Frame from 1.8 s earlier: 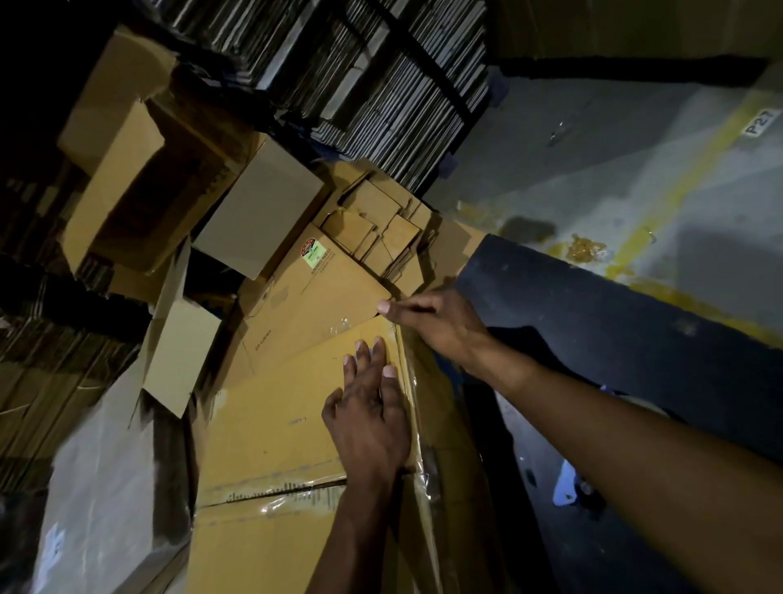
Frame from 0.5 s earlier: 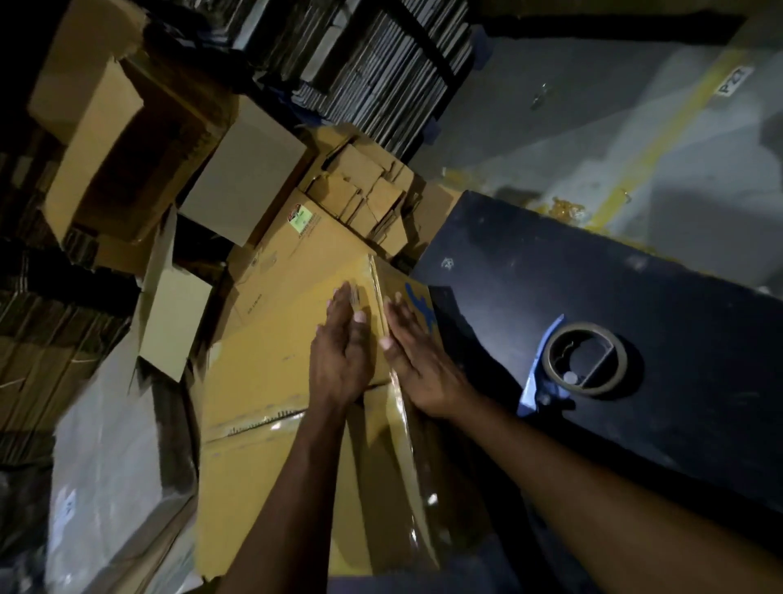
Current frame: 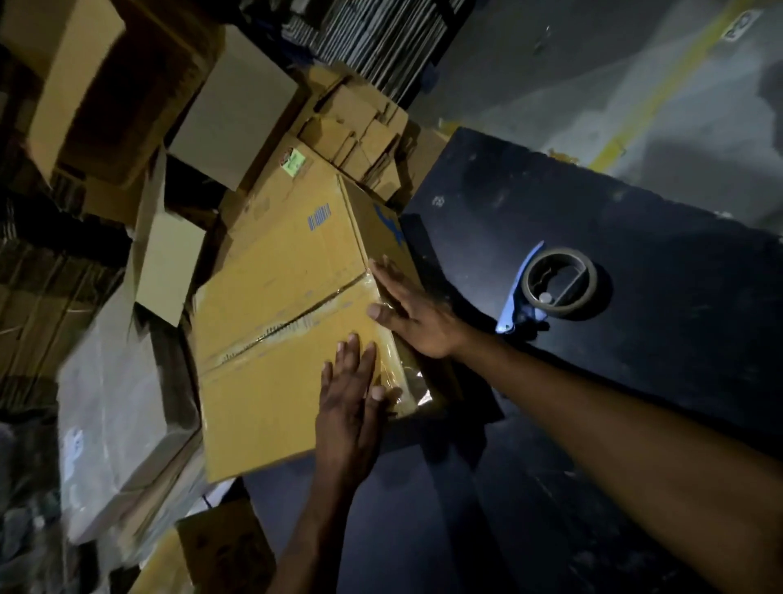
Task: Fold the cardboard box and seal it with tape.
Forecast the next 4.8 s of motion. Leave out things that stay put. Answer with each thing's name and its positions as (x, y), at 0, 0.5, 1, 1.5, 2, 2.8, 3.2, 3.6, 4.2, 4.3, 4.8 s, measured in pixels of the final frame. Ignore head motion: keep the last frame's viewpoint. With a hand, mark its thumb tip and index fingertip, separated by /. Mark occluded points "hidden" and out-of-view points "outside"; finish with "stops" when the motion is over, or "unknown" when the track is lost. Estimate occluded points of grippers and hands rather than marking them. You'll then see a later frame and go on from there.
square yellow cardboard box: (312, 325) (310, 344) (316, 354) (314, 352) (314, 352) (307, 360) (308, 361) (311, 360) (311, 351) stops
left hand: (377, 375)/(369, 339) (407, 413)/(372, 345) (410, 398)/(371, 333) (429, 371)/(371, 311) (459, 389)/(370, 314) (445, 415)/(371, 316) (425, 387)/(369, 319) (432, 383)/(370, 317) (420, 354)/(377, 310) (409, 345)/(374, 309) (379, 370)/(373, 335)
right hand: (365, 304)/(371, 258) (408, 361)/(407, 316) (450, 368)/(435, 351) (438, 382)/(440, 347) (441, 372)/(439, 359) (444, 377)/(445, 377) (439, 371)/(444, 373) (436, 367)/(449, 357) (433, 366)/(447, 362) (440, 365)/(447, 361) (431, 378)/(432, 356)

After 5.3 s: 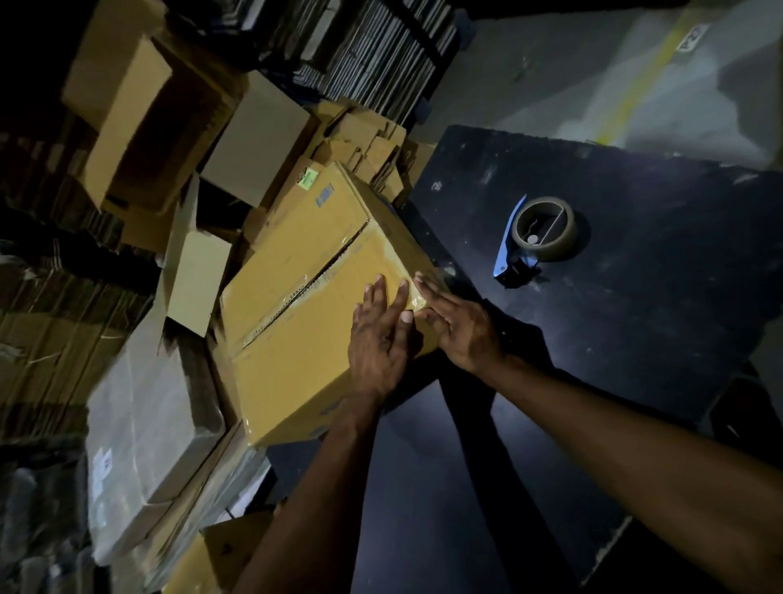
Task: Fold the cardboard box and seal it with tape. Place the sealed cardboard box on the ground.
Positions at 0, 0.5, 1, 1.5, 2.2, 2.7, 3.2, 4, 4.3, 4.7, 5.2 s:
square yellow cardboard box: (321, 300) (316, 315) (311, 346) (304, 429) (318, 465) (147, 299) outside outside outside outside outside
left hand: (405, 313)/(401, 282) (385, 328)/(381, 308) (423, 384)/(400, 340) (329, 452)/(328, 451) (278, 497)/(282, 512) (149, 385)/(141, 394) outside outside outside outside outside
right hand: (426, 309)/(420, 274) (414, 313)/(423, 273) (420, 340)/(416, 304) (387, 362)/(374, 317) (339, 337)/(354, 313) (234, 181)/(234, 78) unknown

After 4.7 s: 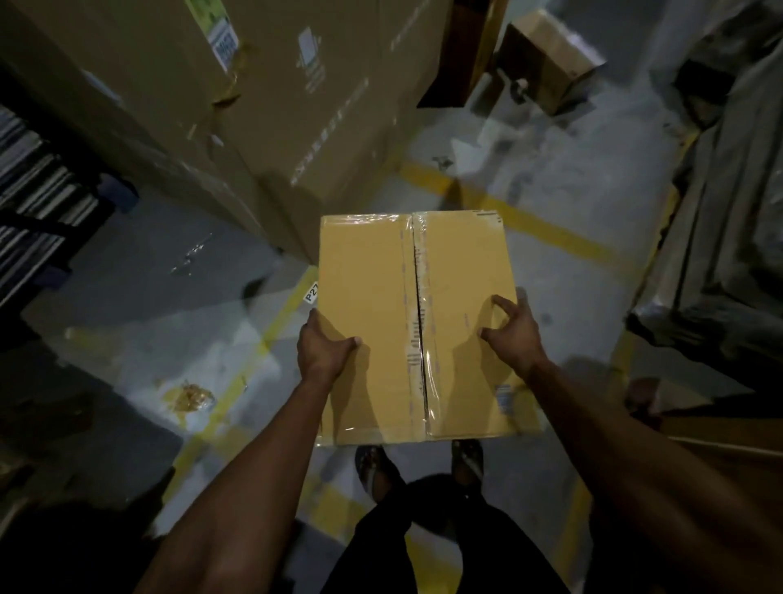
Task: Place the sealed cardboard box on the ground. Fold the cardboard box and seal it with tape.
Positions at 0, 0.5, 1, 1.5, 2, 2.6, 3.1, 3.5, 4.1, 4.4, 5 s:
square yellow cardboard box: (420, 326) (437, 324) (449, 346) hidden hidden hidden hidden hidden hidden hidden hidden
left hand: (358, 339)/(307, 314) (382, 345)/(319, 313) (356, 471)/(326, 454) outside outside outside outside outside outside unknown
right hand: (478, 336)/(494, 304) (484, 336)/(502, 293) (425, 423)/(416, 408) outside outside outside outside outside outside outside unknown

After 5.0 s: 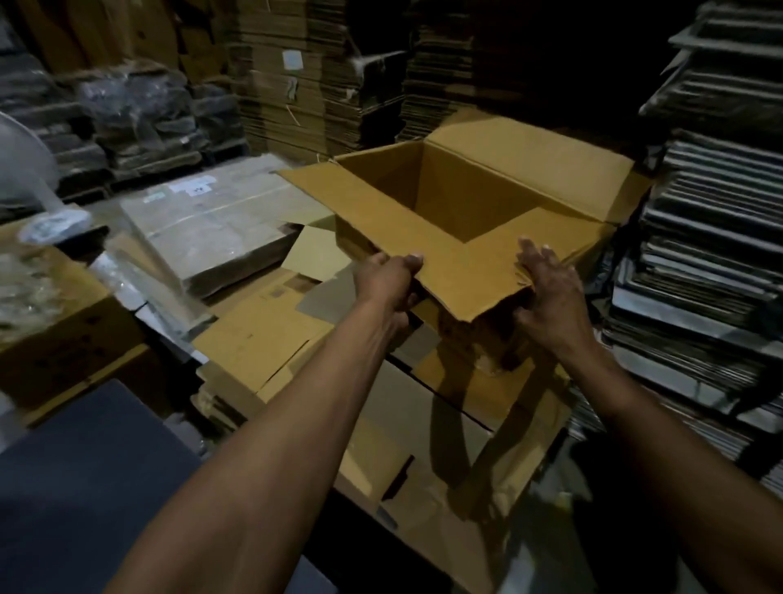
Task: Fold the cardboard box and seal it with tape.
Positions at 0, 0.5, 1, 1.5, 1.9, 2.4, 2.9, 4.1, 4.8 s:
long brown cardboard box: (465, 227) (322, 302) (113, 480) (149, 518) (152, 529) (75, 591) (43, 580) outside (49, 581)
left hand: (422, 266)/(414, 264) (39, 470)/(28, 460) outside outside outside outside outside outside outside
right hand: (513, 310)/(520, 248) (281, 473)/(265, 423) outside outside outside outside outside outside outside

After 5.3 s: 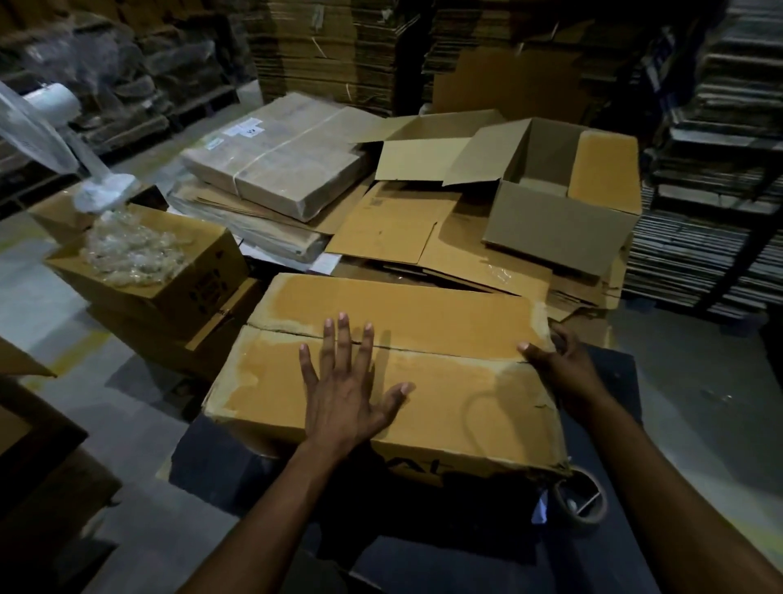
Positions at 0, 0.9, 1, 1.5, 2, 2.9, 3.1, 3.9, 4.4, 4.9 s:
long brown cardboard box: (391, 367) (382, 370) (390, 369) (460, 372) (469, 370) stops
blue tape dispenser with tape roll: (575, 497) (621, 481) (646, 435) (537, 314) (434, 288) (345, 325) (330, 330) (298, 341) (307, 339) (355, 322)
left hand: (406, 383)/(363, 323) (463, 399)/(428, 346) (476, 398)/(438, 345) (457, 373)/(415, 326) (358, 277)/(404, 308) (292, 327)/(297, 334) (290, 333)/(295, 346) (308, 337)/(310, 345) (324, 353)/(313, 326) (353, 382)/(321, 316)
right hand: (521, 342)/(540, 324) (613, 467)/(610, 459) (650, 440)/(651, 431) (554, 329)/(538, 295) (460, 319)/(448, 271) (382, 348)/(349, 318) (351, 345)/(351, 324) (317, 355)/(321, 333) (338, 359)/(326, 338) (365, 326)/(384, 321)

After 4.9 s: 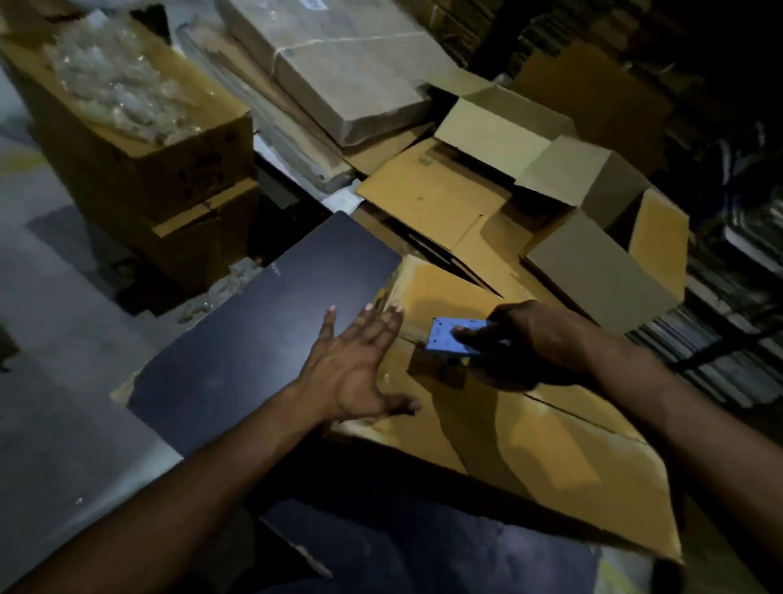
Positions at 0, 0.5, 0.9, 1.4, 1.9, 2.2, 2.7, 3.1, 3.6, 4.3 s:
long brown cardboard box: (502, 404) (504, 400) (499, 403) (487, 400) (467, 396) (458, 380) (421, 373) (416, 373) (407, 367) (400, 363)
blue tape dispenser with tape roll: (465, 342) (493, 373) (485, 373) (495, 385) (509, 398) (498, 391) (503, 399) (504, 402) (509, 408) (551, 432)
left hand: (422, 398)/(397, 301) (435, 409)/(410, 311) (446, 425)/(433, 338) (407, 405)/(413, 326) (466, 459)/(459, 367) (446, 432)/(444, 353) (387, 405)/(397, 336) (458, 443)/(446, 356) (477, 460)/(464, 376) (528, 487)/(510, 397)
right hand: (464, 344)/(473, 339) (500, 375)/(496, 360) (494, 387)/(472, 349) (510, 403)/(502, 370) (529, 413)/(507, 374) (513, 414)/(497, 368) (529, 426)/(499, 374) (521, 419)/(497, 376) (529, 425)/(507, 384) (573, 450)/(546, 406)

